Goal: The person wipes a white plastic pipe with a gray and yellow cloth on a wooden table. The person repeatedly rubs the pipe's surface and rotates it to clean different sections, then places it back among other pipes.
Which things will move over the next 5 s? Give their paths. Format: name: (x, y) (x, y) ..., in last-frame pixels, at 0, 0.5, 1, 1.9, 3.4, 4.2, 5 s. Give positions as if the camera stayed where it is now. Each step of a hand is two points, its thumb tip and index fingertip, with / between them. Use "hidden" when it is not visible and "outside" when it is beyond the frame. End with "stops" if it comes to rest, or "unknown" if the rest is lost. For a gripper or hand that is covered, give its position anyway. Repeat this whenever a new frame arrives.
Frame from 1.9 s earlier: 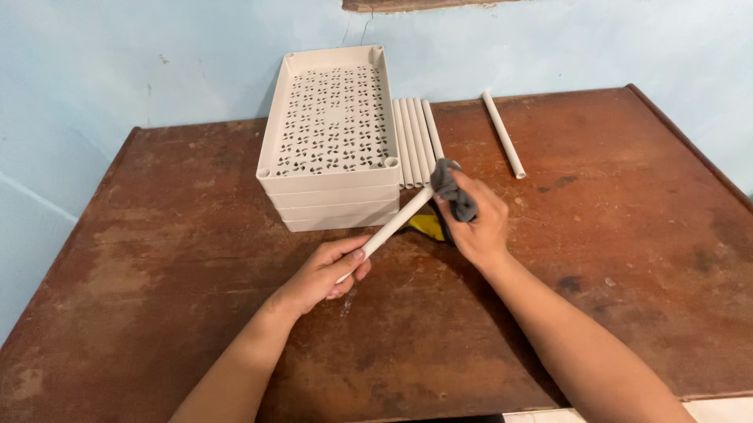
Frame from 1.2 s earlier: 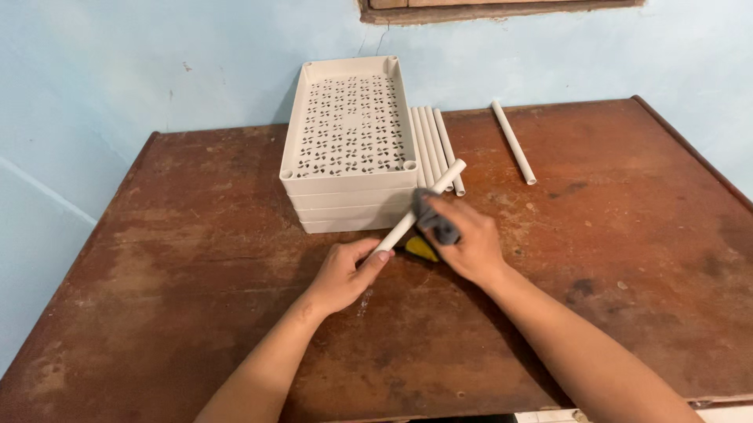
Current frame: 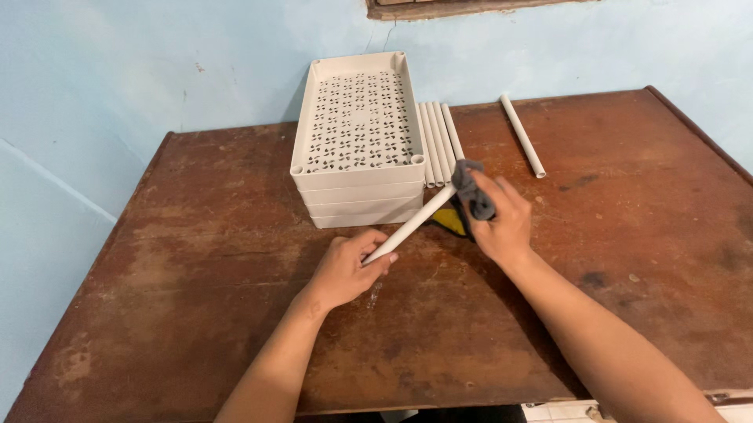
white plastic pipe: (416, 219) (414, 208) (408, 213) (313, 251) (318, 252) stops
gray and yellow cloth: (462, 201) (458, 196) (442, 216) (416, 253) (414, 269) (430, 267) (432, 277)
left hand: (393, 258)/(391, 251) (377, 244)/(376, 230) (376, 242)/(362, 238) (368, 242)/(367, 220) (372, 241)/(374, 219) (384, 247)/(384, 224) (384, 251)/(391, 232)
right hand: (467, 195)/(464, 173) (469, 192)/(469, 169) (445, 205)/(440, 182) (411, 237)/(412, 216) (412, 244)/(409, 219) (422, 240)/(419, 225) (424, 247)/(419, 242)

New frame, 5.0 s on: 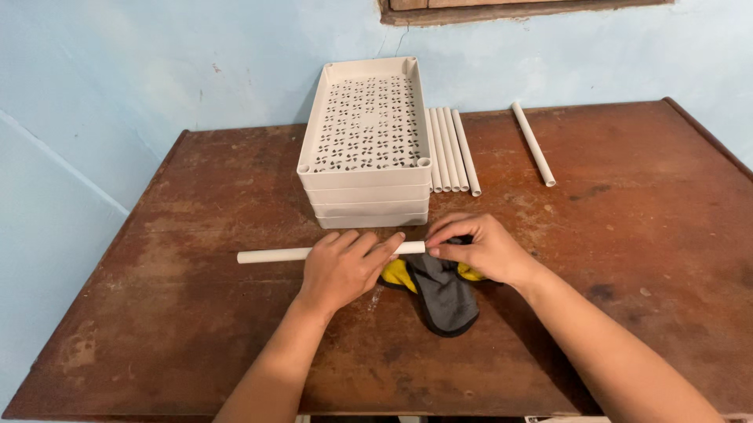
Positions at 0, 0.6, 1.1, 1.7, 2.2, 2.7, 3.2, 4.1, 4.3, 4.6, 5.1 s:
gray and yellow cloth: (440, 284) (439, 287) (408, 271) (432, 285) (428, 285) (432, 285) (434, 291) (427, 282) (427, 284) (427, 285) (423, 277)
left hand: (393, 255)/(401, 237) (392, 257)/(402, 238) (378, 240)/(382, 217) (384, 248)/(393, 233) (387, 253)/(392, 235) (380, 260)/(398, 241) (395, 263)/(397, 244) (392, 256)/(399, 236) (379, 252)/(399, 233) (393, 251)/(395, 227) (389, 249)/(391, 226)
right hand: (434, 254)/(428, 248) (441, 253)/(443, 246) (416, 262)/(420, 229) (427, 246)/(420, 240) (426, 249)/(423, 236) (437, 263)/(435, 252) (434, 261)/(431, 249) (434, 259)/(435, 248) (437, 259)/(436, 245) (432, 252)/(428, 235) (428, 251)/(431, 235)

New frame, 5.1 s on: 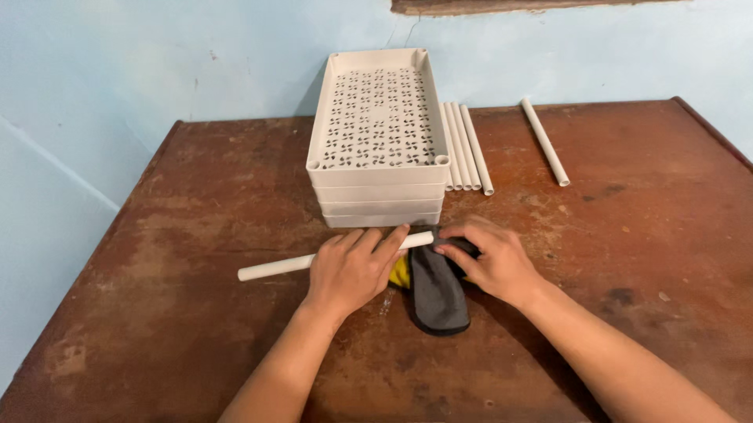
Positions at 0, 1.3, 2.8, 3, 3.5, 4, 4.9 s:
white plastic pipe: (335, 256) (332, 262) (340, 260) (360, 249) (413, 211) (399, 248) (342, 226)
gray and yellow cloth: (435, 280) (427, 296) (422, 299) (432, 279) (467, 235) (454, 261) (420, 300)
left hand: (401, 251)/(404, 227) (392, 259)/(399, 235) (400, 264)/(398, 238) (391, 257)/(396, 226) (388, 250)/(397, 212) (389, 266)/(398, 237) (403, 255)/(406, 227)
right hand: (440, 253)/(443, 236) (431, 261)/(433, 251) (422, 269)/(416, 245) (435, 244)/(432, 224) (486, 208)/(494, 191) (457, 224)/(458, 209) (407, 272)/(419, 246)

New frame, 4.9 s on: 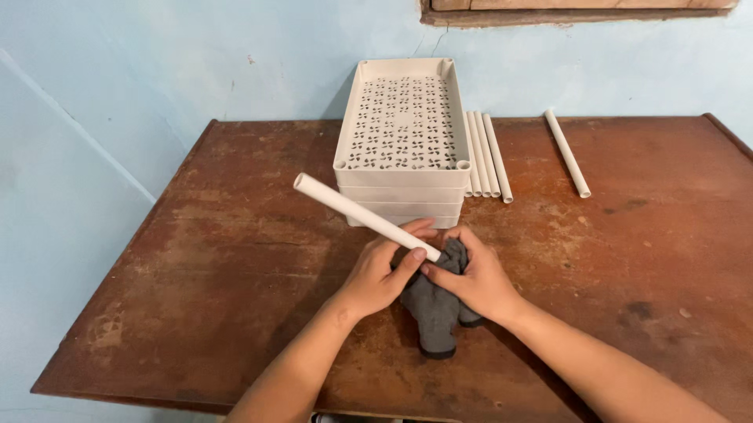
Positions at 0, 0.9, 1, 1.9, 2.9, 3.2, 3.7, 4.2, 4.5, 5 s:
white plastic pipe: (367, 219) (464, 201) (462, 195) (469, 255) (467, 256) (469, 250) (481, 255) (468, 243) (488, 257) (443, 251)
gray and yellow cloth: (438, 297) (485, 223) (459, 239) (492, 255) (485, 276) (482, 269) (463, 274) (493, 248) (461, 270) (452, 269)
left hand: (425, 250)/(429, 224) (417, 243)/(426, 246) (421, 241)/(426, 248) (423, 275)/(411, 266) (439, 271)/(421, 264) (412, 235)/(402, 248) (402, 234)/(405, 238) (384, 225)/(391, 241) (412, 234)/(414, 251) (358, 222)/(363, 239)
right hand: (426, 268)/(440, 245) (473, 220)/(486, 193) (444, 237)/(443, 206) (424, 271)/(432, 251) (464, 247)/(478, 246) (467, 229)/(476, 236) (444, 241)/(460, 250) (468, 217)/(481, 229) (425, 252)/(444, 254) (434, 236)/(449, 239)

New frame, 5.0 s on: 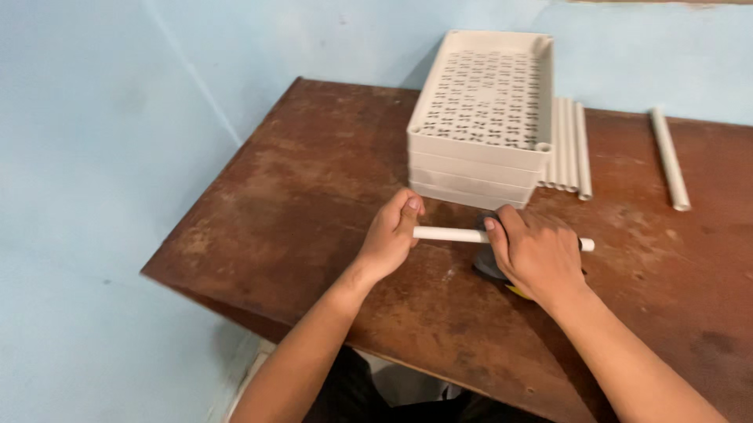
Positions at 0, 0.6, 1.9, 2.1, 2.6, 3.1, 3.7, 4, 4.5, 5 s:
white plastic pipe: (499, 239) (371, 267) (178, 409) outside (199, 372) (231, 359) (401, 261) (445, 244) (566, 246) (568, 254)
gray and yellow cloth: (506, 257) (334, 312) outside outside outside (270, 341) (370, 300) (481, 267) (544, 278) (528, 271)
left hand: (415, 199)/(418, 217) (275, 280)/(290, 293) outside outside outside outside (298, 261)/(314, 276) (360, 229)/(368, 248) (489, 205)/(488, 220) (491, 232)/(487, 244)
right hand: (491, 221)/(507, 226) (296, 309)/(308, 283) outside outside outside (257, 350)/(244, 317) (348, 297)/(357, 259) (468, 235)/(492, 220) (527, 259)/(559, 234) (492, 269)/(522, 240)

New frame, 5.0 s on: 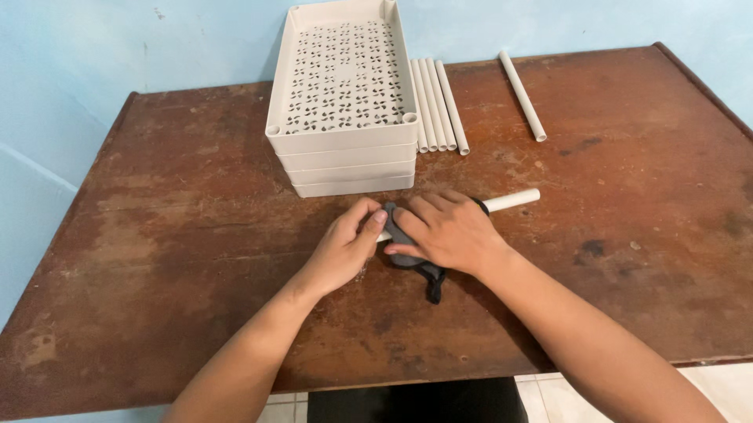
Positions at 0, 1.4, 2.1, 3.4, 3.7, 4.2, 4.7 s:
white plastic pipe: (454, 217) (313, 227) (308, 227) (308, 237) (310, 237) (321, 238) (313, 214)
gray and yellow cloth: (422, 244) (434, 240) (430, 251) (431, 266) (439, 260) stops
left hand: (381, 215)/(382, 227) (353, 219)/(353, 200) (352, 225)/(352, 202) (369, 233)/(371, 214) (373, 235)/(379, 215) (385, 230)/(386, 219) (386, 216)/(383, 197)
right hand: (390, 252)/(411, 216) (433, 201)/(439, 188) (412, 215)/(413, 199) (408, 234)/(406, 221) (416, 230)/(416, 214) (421, 230)/(414, 215) (420, 215)/(418, 205)

